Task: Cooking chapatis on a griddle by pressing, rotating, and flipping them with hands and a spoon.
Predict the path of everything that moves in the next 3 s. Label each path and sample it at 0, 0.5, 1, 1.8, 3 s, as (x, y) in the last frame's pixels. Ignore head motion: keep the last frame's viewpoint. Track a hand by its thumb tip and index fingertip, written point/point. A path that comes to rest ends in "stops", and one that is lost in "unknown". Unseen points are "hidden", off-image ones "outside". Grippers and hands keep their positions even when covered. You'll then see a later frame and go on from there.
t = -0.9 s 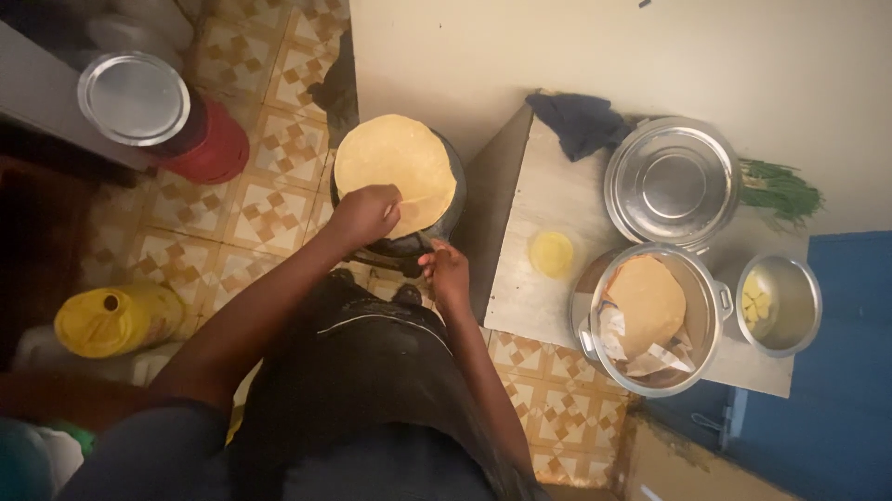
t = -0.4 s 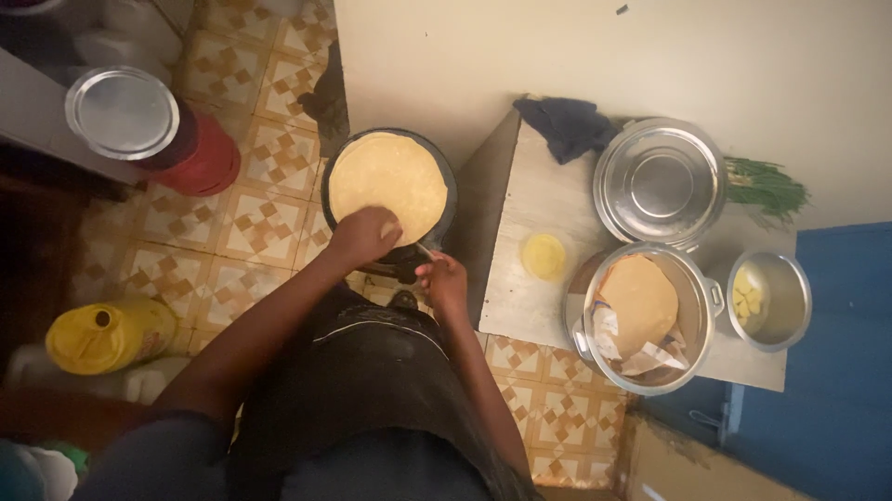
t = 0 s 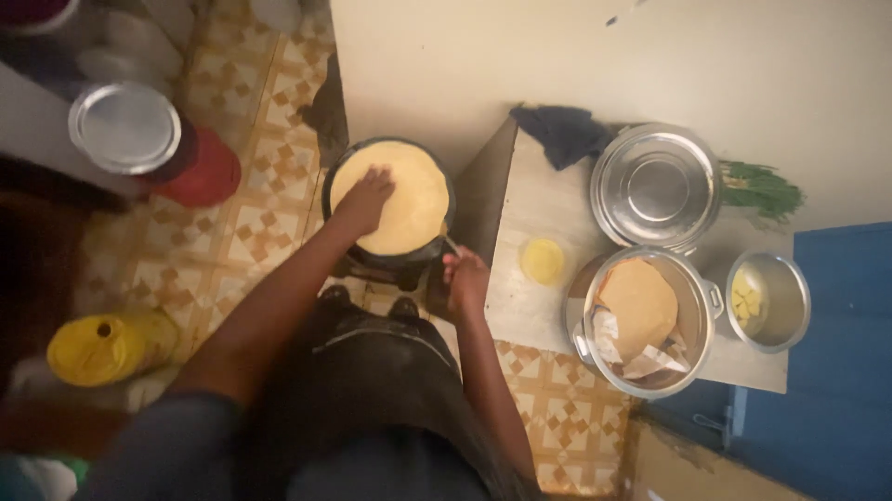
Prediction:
round pale chapati: (392, 198) (359, 191) (382, 199) (379, 194) (376, 209)
metal spoon: (450, 244) (383, 217) (466, 245) (541, 270) (541, 270)
left hand: (376, 218)/(389, 187) (337, 200)/(361, 193) (413, 216)/(380, 182) (375, 225)/(384, 191) (248, 413)/(255, 400)
right hand: (464, 261)/(458, 251) (387, 263)/(390, 235) (480, 276)/(479, 260) (479, 290)/(492, 281) (342, 212)/(358, 175)

